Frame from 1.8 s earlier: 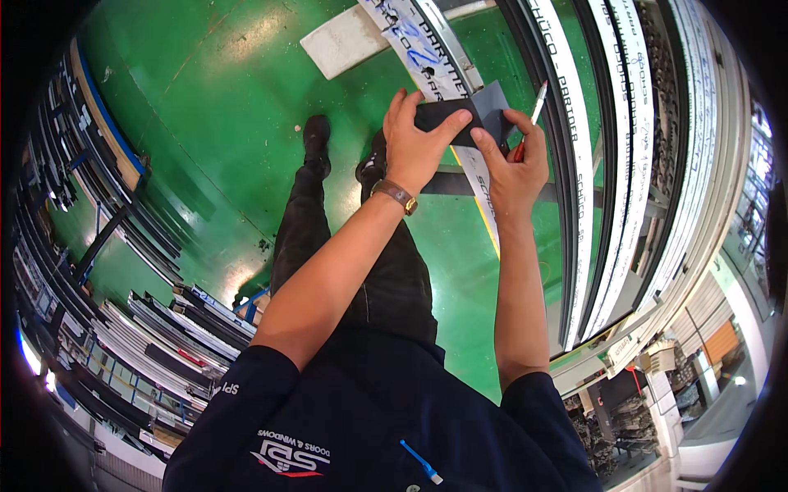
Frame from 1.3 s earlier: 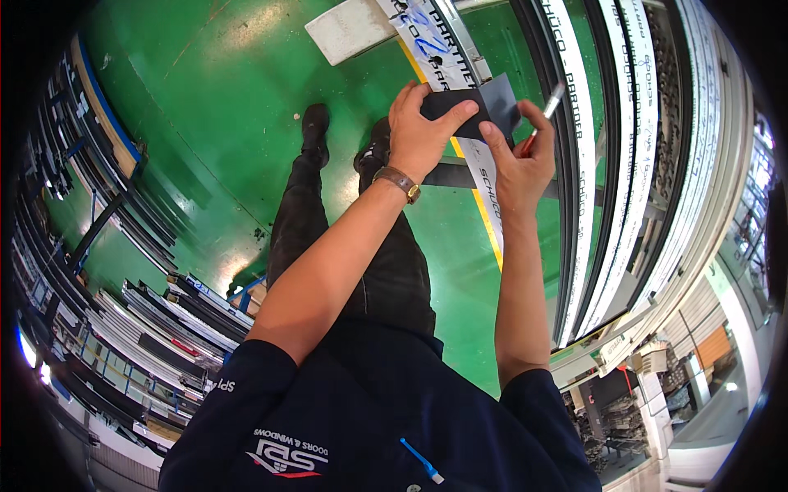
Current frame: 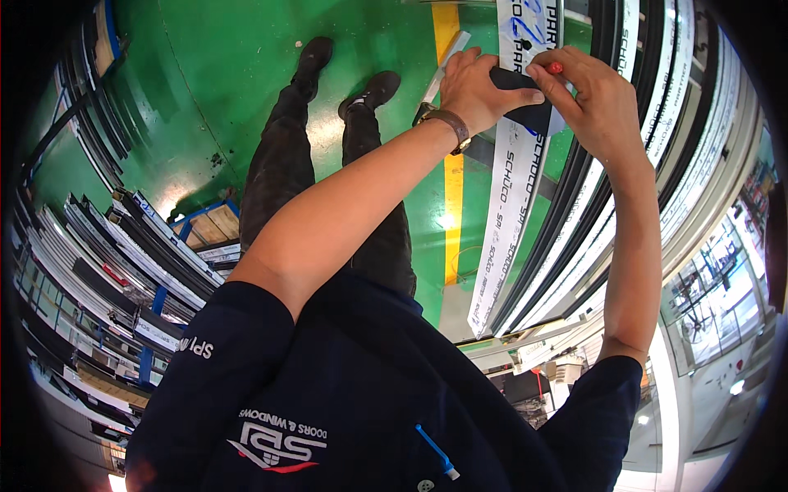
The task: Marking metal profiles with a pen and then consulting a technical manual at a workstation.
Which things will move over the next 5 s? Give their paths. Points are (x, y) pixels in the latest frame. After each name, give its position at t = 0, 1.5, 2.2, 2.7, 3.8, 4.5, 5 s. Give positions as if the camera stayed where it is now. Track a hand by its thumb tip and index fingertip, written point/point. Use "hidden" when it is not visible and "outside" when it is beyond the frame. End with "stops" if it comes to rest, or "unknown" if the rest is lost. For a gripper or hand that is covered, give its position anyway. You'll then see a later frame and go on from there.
dark gray metal angle template: (524, 101) (457, 287) (481, 319) (490, 292) stops
red and silver pen: (550, 68) (413, 304) (435, 312) (442, 308) (466, 308) stops
left hand: (538, 104)/(496, 62) (453, 294)/(458, 289) (479, 320)/(499, 311) (485, 297)/(503, 286) stops
right hand: (535, 71)/(544, 65) (414, 298)/(422, 288) (434, 310)/(436, 305) (443, 316)/(443, 303) (468, 312)/(469, 303) stops

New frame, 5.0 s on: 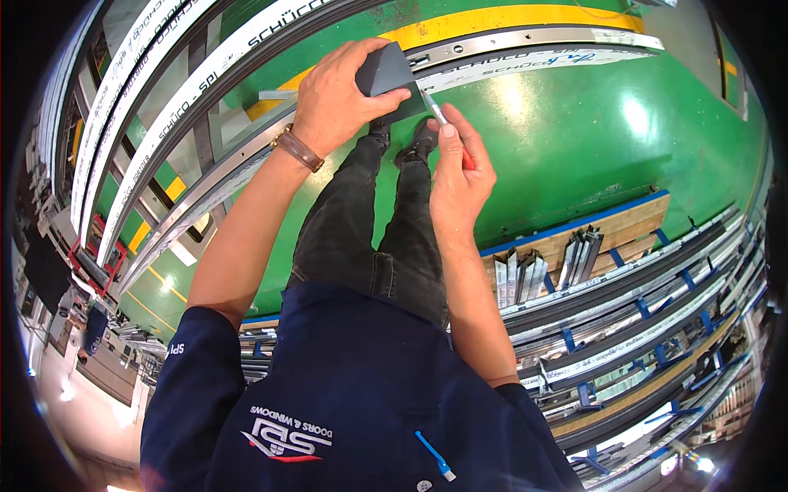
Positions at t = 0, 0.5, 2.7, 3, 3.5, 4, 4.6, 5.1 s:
dark gray metal angle template: (390, 80) (389, 80) (489, 47) (491, 49) (490, 47) (489, 49) stops
red and silver pen: (445, 127) (444, 124) (512, 5) (515, 6) (517, 8) (516, 8) (469, 65) (457, 77)
left hand: (403, 94)/(385, 45) (401, 93)/(385, 46) (482, 62)/(489, 77) (483, 60)/(491, 74) (483, 60)/(492, 73) (481, 60)/(490, 72) (488, 51)/(497, 72) (489, 49)/(487, 76)
right hand: (445, 127)/(444, 112) (447, 119)/(446, 101) (516, 57)/(493, 2) (518, 58)/(495, 3) (517, 56)/(496, 4) (519, 55)/(495, 3) (467, 80)/(458, 70) (467, 92)/(457, 83)

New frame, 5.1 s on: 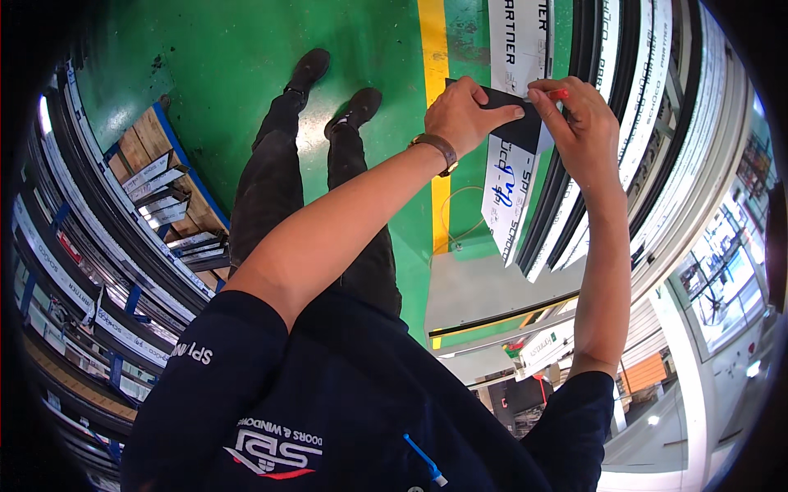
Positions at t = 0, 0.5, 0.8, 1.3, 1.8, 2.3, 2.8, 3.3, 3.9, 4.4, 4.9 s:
dark gray metal angle template: (511, 121) (512, 120) (515, 121) (473, 140) (271, 62) hidden hidden hidden hidden hidden hidden
red and silver pen: (553, 95) (552, 98) (576, 106) (597, 230) (395, 95) hidden hidden hidden hidden hidden hidden
left hand: (521, 119)/(477, 108) (520, 117)/(473, 88) (520, 116)/(477, 81) (454, 125)/(433, 120) (242, 69)/(243, 73) unknown
right hand: (538, 97)/(539, 91) (535, 98)/(539, 93) (560, 102)/(560, 96) (601, 222)/(595, 211) (284, 147)/(363, 82) unknown

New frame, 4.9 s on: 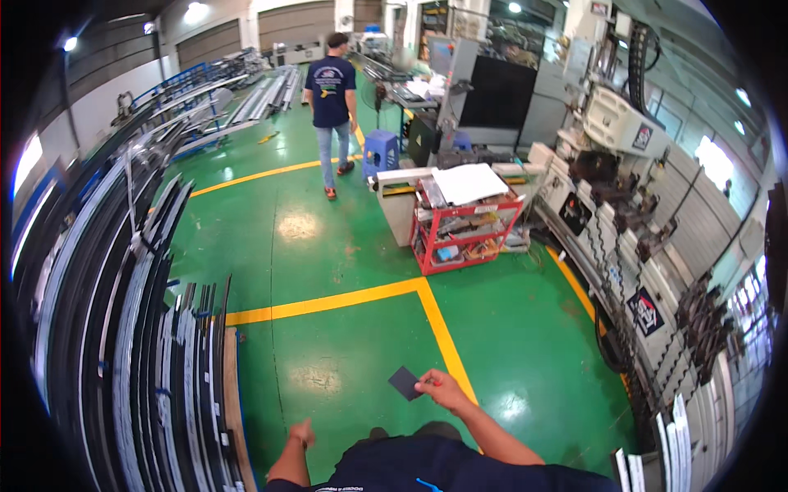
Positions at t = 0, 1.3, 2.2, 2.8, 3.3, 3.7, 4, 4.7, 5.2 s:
red and silver pen: (427, 383) hidden (355, 101) (370, 89) (387, 85) (426, 86) (436, 93) (428, 96) (429, 89)
left hand: (312, 415)/(311, 422) (294, 221)/(293, 226) (347, 108)/(347, 110) (363, 93)/(363, 93) (378, 88)/(379, 90) (399, 84)/(401, 84) (411, 87)/(410, 85) (413, 85)/(415, 89) (415, 91)/(421, 86)
right hand: (415, 386)/(419, 385) (373, 183)/(374, 181) (353, 98)/(351, 100) (373, 85)/(369, 90) (389, 81)/(385, 86) (423, 85)/(425, 87) (431, 93)/(438, 94) (425, 93)/(430, 98) (421, 89)/(430, 91)

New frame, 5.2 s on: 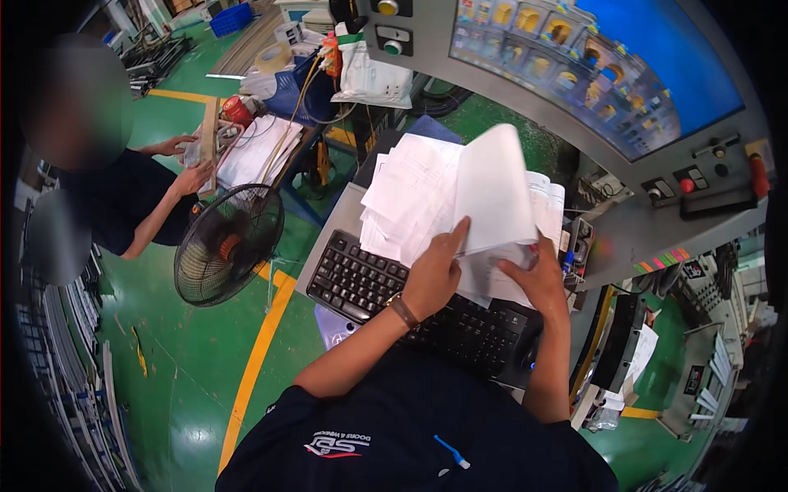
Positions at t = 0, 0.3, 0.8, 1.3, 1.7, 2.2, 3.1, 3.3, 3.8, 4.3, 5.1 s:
red and silver pen: (534, 250) hidden hidden hidden (502, 205) (386, 205) (521, 229) (518, 230) (526, 211) (536, 216) (538, 219)
white paper technical manual: (458, 203) (453, 201) (458, 208) (453, 212) (450, 215) (453, 211) stops
left hand: (454, 264)/(460, 219) (438, 246)/(442, 217) (433, 195)/(430, 191) (503, 248)/(500, 229) (508, 278)/(506, 253) (498, 294)/(503, 252) (404, 181)/(394, 157) (403, 178)/(393, 168) (500, 256)/(501, 227) (383, 212)/(365, 199) (512, 243)/(515, 219)
right hand: (498, 263)/(521, 232) (469, 244)/(494, 222) (484, 238)/(497, 230) (497, 260)/(501, 254) (478, 224)/(486, 202) (393, 215)/(397, 189) (513, 238)/(526, 197) (511, 238)/(523, 198) (507, 211)/(523, 207) (523, 219)/(535, 213) (518, 214)/(517, 211)

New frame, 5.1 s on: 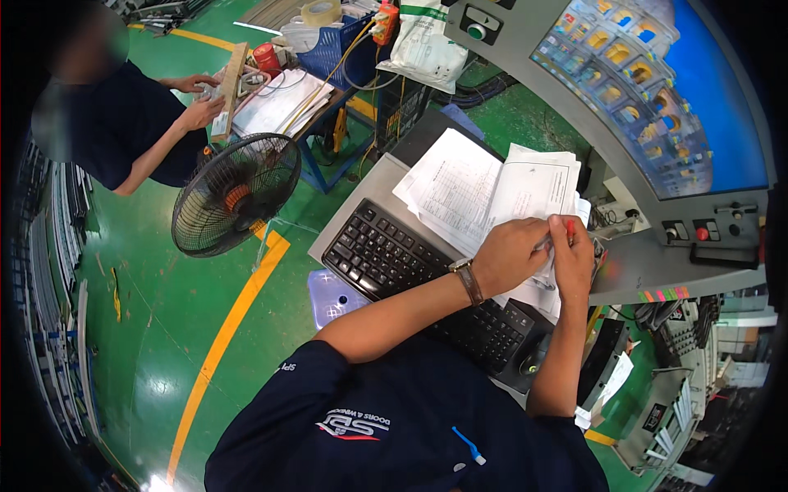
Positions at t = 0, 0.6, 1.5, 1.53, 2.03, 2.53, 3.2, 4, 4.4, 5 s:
red and silver pen: (570, 231) (573, 233) (578, 220) (577, 222) (580, 232) (584, 240) (574, 245) (515, 209) (515, 208) (526, 200)
left hand: (545, 248)/(552, 226) (426, 199)/(412, 182) (537, 238)/(549, 199) (537, 239)/(549, 202) (454, 186)/(442, 161) (448, 184)/(435, 171) (516, 231)/(515, 212) (455, 202)/(428, 173) (468, 204)/(462, 194) (430, 187)/(408, 167)
right hand: (553, 222)/(551, 219) (552, 229)/(553, 226) (558, 214)/(561, 224) (557, 214)/(561, 225) (559, 231)/(564, 237) (562, 238)/(567, 244) (556, 244)/(567, 242) (526, 213)/(521, 210) (523, 211)/(508, 192) (537, 208)/(524, 200)

